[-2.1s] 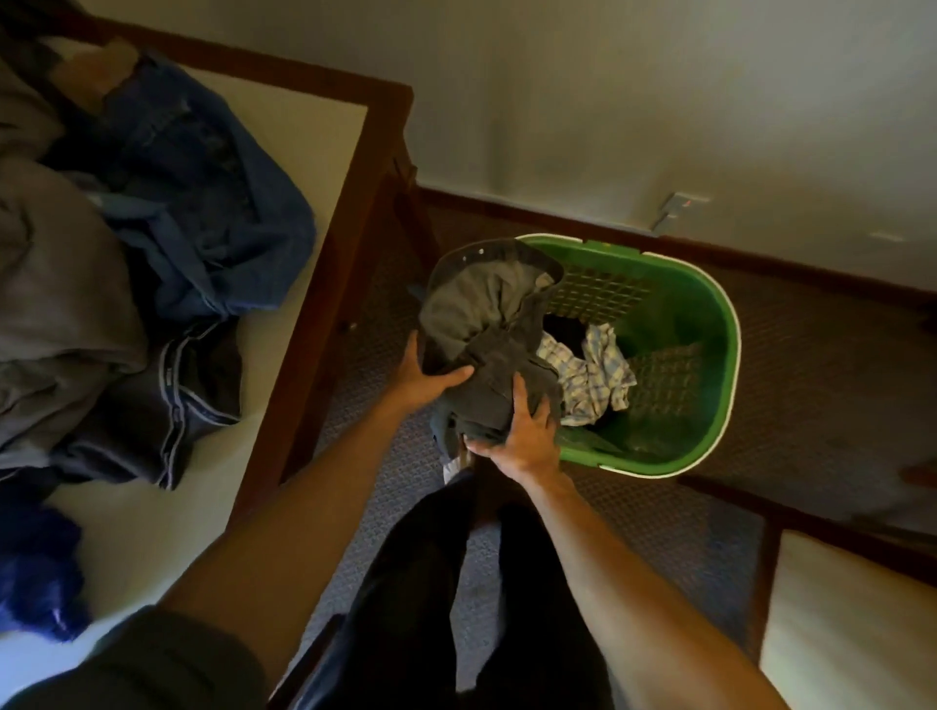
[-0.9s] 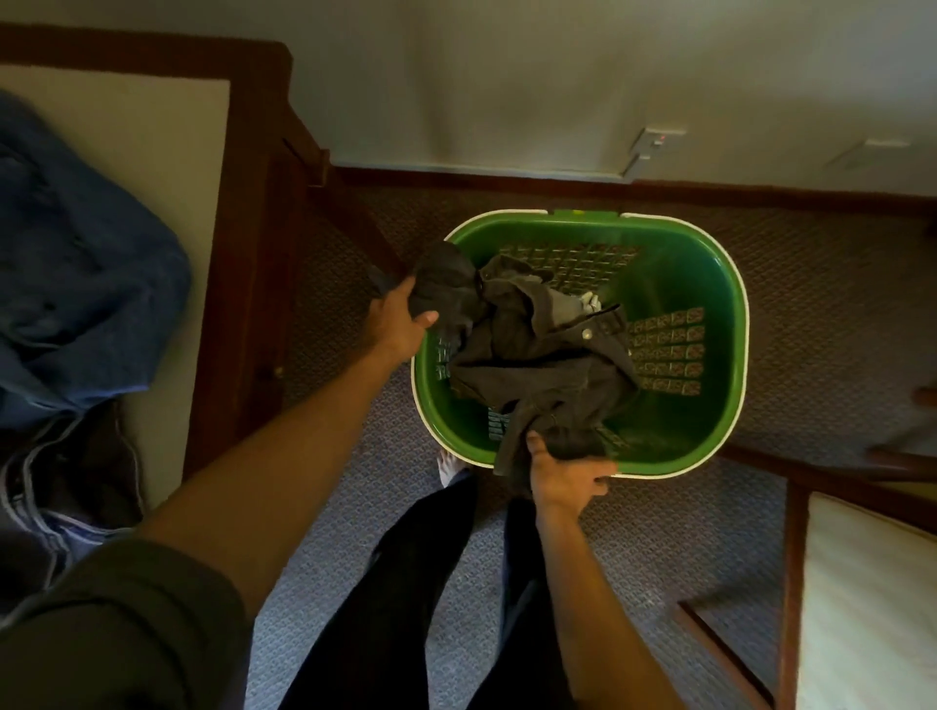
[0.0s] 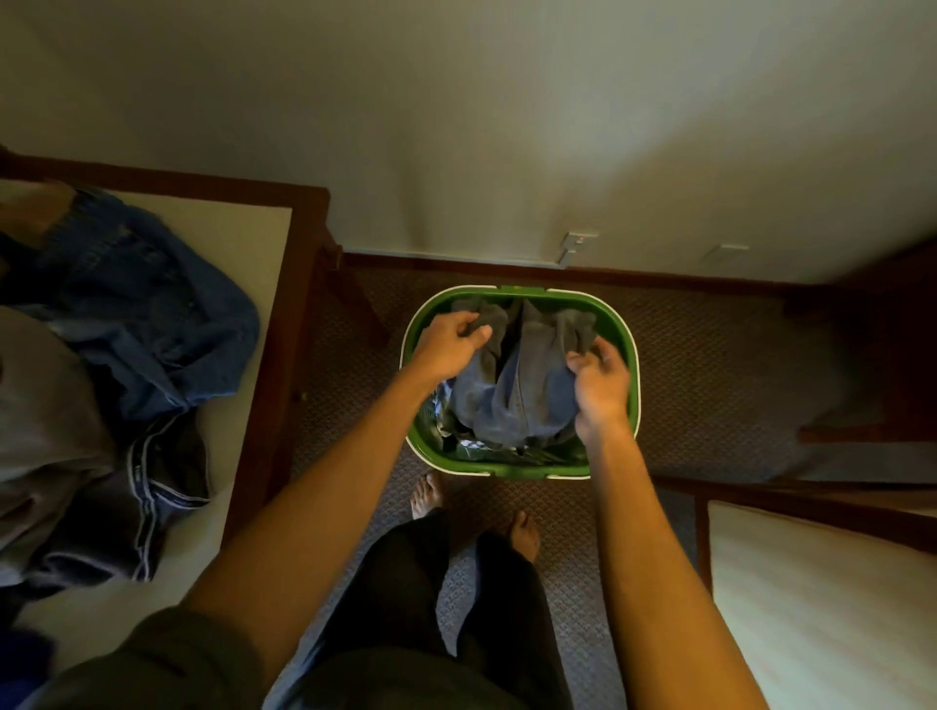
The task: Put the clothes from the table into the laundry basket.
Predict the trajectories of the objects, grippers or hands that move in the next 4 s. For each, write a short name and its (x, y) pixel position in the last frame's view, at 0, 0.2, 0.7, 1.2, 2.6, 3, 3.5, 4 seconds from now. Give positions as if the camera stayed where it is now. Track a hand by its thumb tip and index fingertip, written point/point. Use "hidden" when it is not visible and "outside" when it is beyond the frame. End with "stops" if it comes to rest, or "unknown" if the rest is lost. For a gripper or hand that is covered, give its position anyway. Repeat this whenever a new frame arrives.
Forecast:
dark grey trousers: (520, 373) (511, 404) (479, 451) (479, 451) hidden hidden hidden hidden
navy garment with white piping: hidden hidden outside outside outside outside outside (17, 601)
shiny blue garment: (21, 666) (21, 666) (21, 666) (21, 666) (21, 666) (21, 666) (21, 666) outside
left hand: (491, 332)/(478, 321) (470, 382)/(455, 356) (406, 451)/(394, 429) (48, 673)/(27, 642) outside outside outside outside
right hand: (566, 359)/(578, 336) (555, 420)/(573, 408) (491, 417)/(492, 405) (206, 563)/(201, 558) outside outside outside outside

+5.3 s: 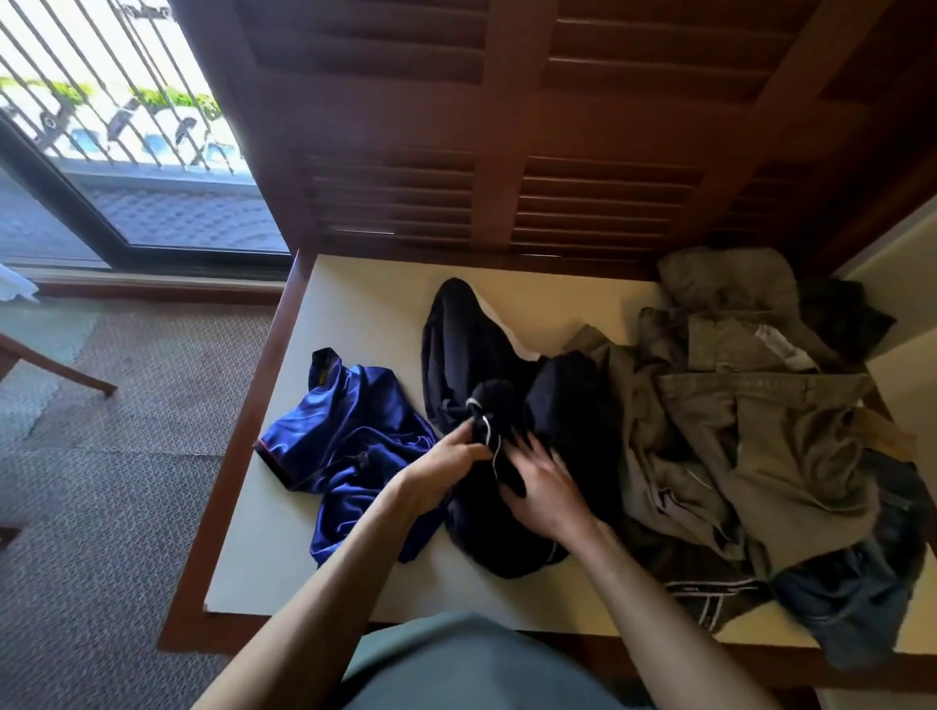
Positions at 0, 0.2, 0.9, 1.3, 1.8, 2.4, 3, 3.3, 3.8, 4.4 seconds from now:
navy garment with white piping: (509, 432) (505, 435) (530, 384) (511, 428) (513, 453) (508, 457) (521, 483) (597, 531) outside outside
shiny blue garment: (351, 447) (351, 447) (351, 447) (351, 447) (351, 447) (371, 474) (447, 454) (514, 476) outside outside
left hand: (491, 454)/(504, 426) (476, 423)/(458, 416) (516, 307)/(519, 318) (506, 388)/(489, 392) (492, 441)/(476, 438) (402, 489)/(392, 450) (481, 415)/(465, 420) (568, 426)/(564, 425) outside outside
right hand: (500, 482)/(497, 434) (511, 464)/(517, 442) (545, 381)/(554, 365) (505, 473)/(515, 436) (469, 496)/(489, 380) (468, 473)/(478, 397) (508, 458)/(532, 441) (629, 527)/(652, 525) outside outside

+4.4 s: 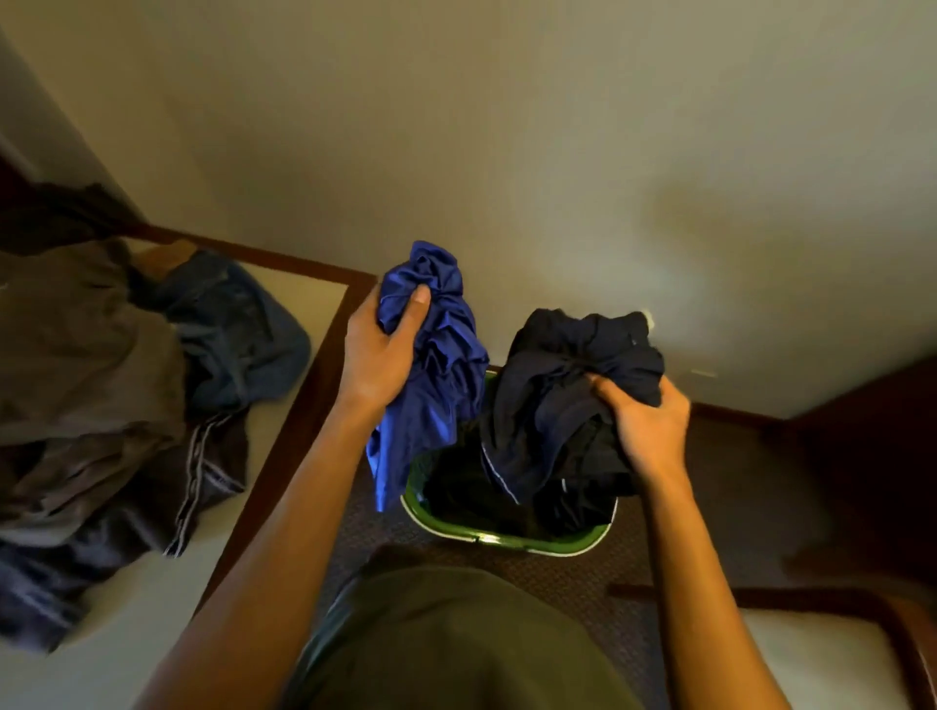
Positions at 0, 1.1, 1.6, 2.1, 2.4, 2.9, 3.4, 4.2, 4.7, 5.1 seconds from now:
navy garment with white piping: (568, 403) (536, 480) (536, 480) (536, 480) (536, 480) (536, 480) (536, 480) (536, 480) (536, 480) hidden
shiny blue garment: (432, 366) (490, 424) (476, 464) stops
khaki trousers: (80, 373) (80, 373) (80, 373) (80, 373) (80, 373) (21, 389) outside (5, 498) outside outside
left hand: (426, 290)/(422, 290) (503, 337)/(492, 347) (452, 392)/(463, 396) (301, 418)/(293, 409) (204, 397)/(157, 355) (74, 419)/(58, 387) outside outside outside outside
right hand: (594, 378)/(608, 366) (599, 407)/(599, 403) (544, 436)/(542, 436) (423, 443)/(419, 445) (341, 449)/(337, 450) (217, 471)/(219, 468) (43, 469)/(3, 438) outside/(48, 330) outside outside

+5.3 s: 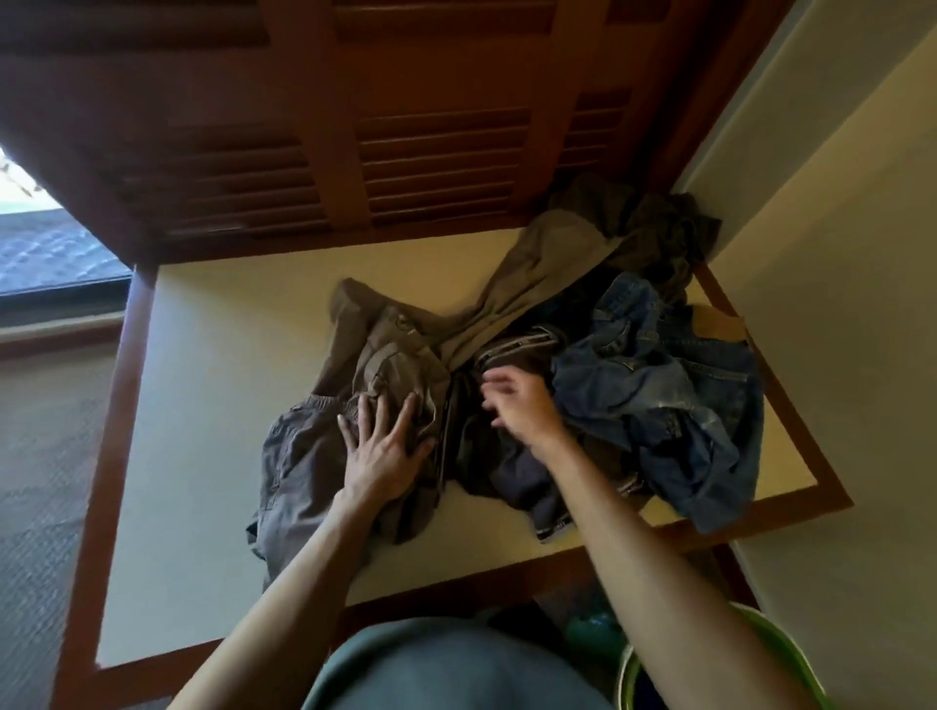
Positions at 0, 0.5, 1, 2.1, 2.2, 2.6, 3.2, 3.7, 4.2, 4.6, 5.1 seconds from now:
khaki trousers: (366, 425) (359, 422) (321, 424) (292, 389) (290, 388) (297, 394) stops
dark garment with striped trim: (512, 439) (512, 439) (512, 439) (512, 439) (512, 439) (534, 448) (514, 432) (537, 424) (504, 414) (506, 429) (493, 447)
left hand: (432, 438)/(412, 395) (387, 458)/(363, 423) (279, 444)/(281, 443) (320, 372)/(291, 360) (354, 375)/(327, 357) (574, 439)/(540, 348) (459, 423)/(459, 371) (518, 389)/(525, 386) (454, 386)/(463, 391) (499, 408)/(462, 389) (444, 409)/(413, 381)
right hand: (488, 394)/(484, 383) (490, 275)/(492, 262) (353, 467)/(337, 471) (384, 401)/(400, 351) (455, 387)/(469, 335) (579, 430)/(598, 364) (594, 383)/(605, 334) (519, 396)/(533, 364) (495, 470)/(502, 409) (507, 455)/(539, 389) (470, 465)/(511, 391)

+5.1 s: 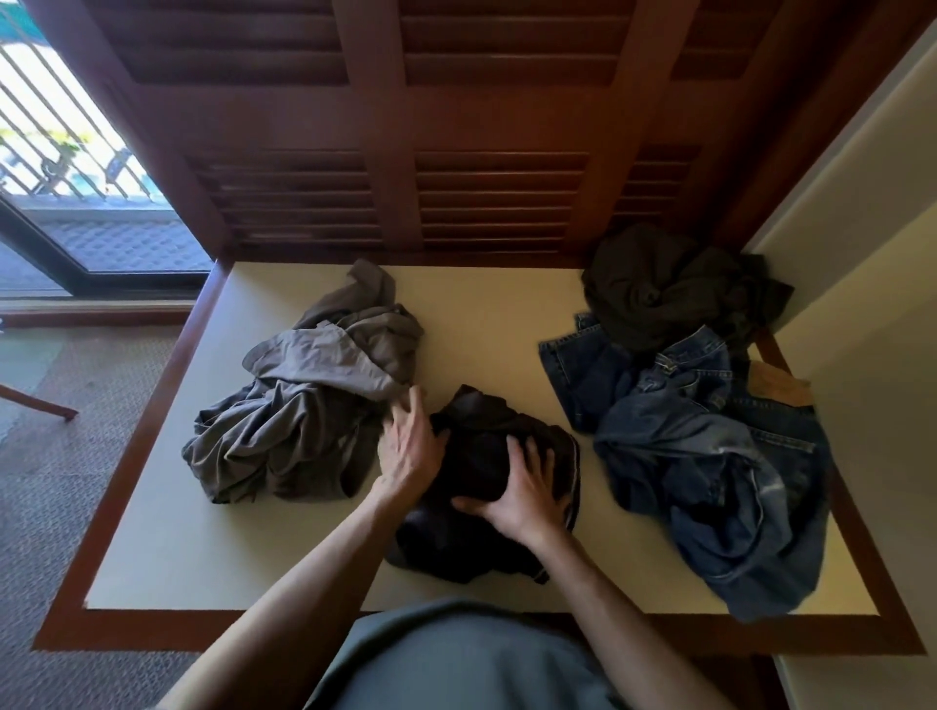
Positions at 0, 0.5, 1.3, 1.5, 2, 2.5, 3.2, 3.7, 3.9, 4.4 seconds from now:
khaki trousers: (310, 392) (310, 392) (309, 381) (312, 397) (302, 437) (275, 439) (261, 479) (326, 434) (333, 443) (326, 450)
dark garment with striped trim: (483, 483) (466, 478) (483, 427) (486, 428) (504, 435) (504, 435) (504, 435) (504, 435) (504, 435) (492, 440)
left hand: (442, 434)/(418, 400) (469, 407)/(461, 441) (376, 383)/(344, 334) (368, 407)/(347, 359) (350, 451)/(310, 404) (319, 453)/(316, 416) (283, 449)/(228, 393) (282, 440)/(278, 391) (264, 381)/(261, 360) (342, 462)/(326, 381)
right hand: (451, 496)/(514, 429) (436, 488)/(503, 414) (433, 451)/(470, 399) (429, 434)/(471, 395) (340, 357)/(406, 322) (291, 413)/(297, 384) (302, 434)/(329, 428) (306, 454)/(291, 398) (334, 524)/(314, 477) (404, 436)/(461, 381)

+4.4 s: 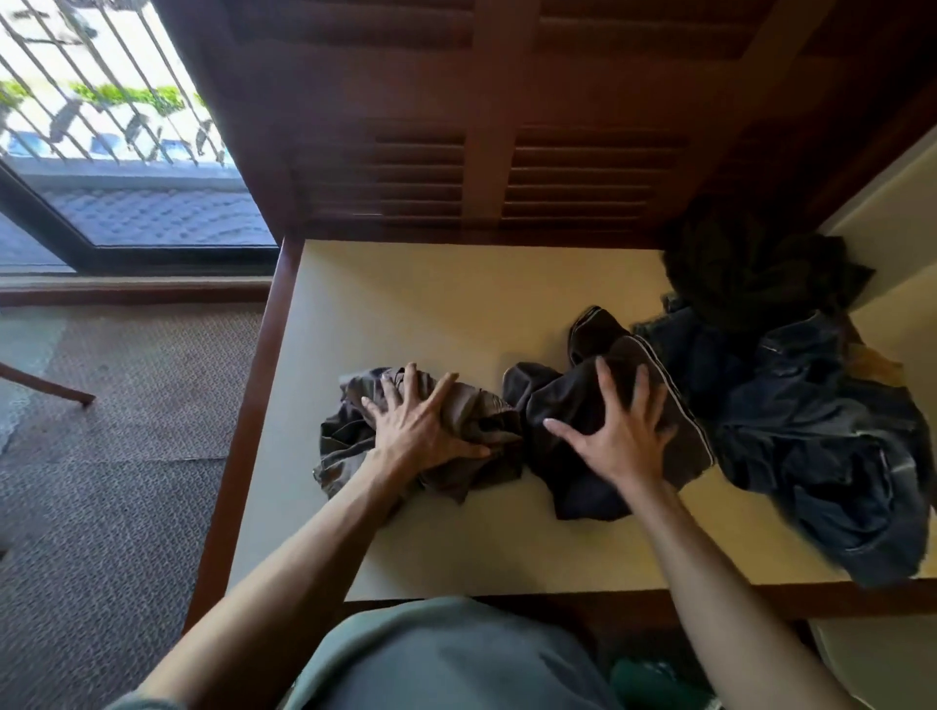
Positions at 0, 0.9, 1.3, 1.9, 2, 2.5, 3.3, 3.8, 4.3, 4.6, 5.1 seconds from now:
khaki trousers: (422, 436) (429, 467) (557, 500) (831, 630) (876, 665) outside outside stops
dark garment with striped trim: (608, 425) (578, 500) (724, 616) outside outside outside outside outside hidden hidden hidden
blue denim jeans: (805, 425) (805, 425) (805, 425) (805, 425) (805, 425) (805, 425) (805, 425) (805, 425) (805, 425) (807, 421) (756, 432)
left hand: (490, 452)/(452, 368) (491, 471)/(457, 424) (680, 545)/(628, 481) outside outside outside outside outside/(919, 635) (831, 465)/(793, 415) (872, 425)/(823, 364) (785, 428)/(757, 358)
right hand: (549, 424)/(600, 368) (557, 484)/(573, 479) (762, 606)/(786, 603) outside outside outside outside outside (896, 537)/(913, 540) (909, 458)/outside (841, 467)/(831, 451)

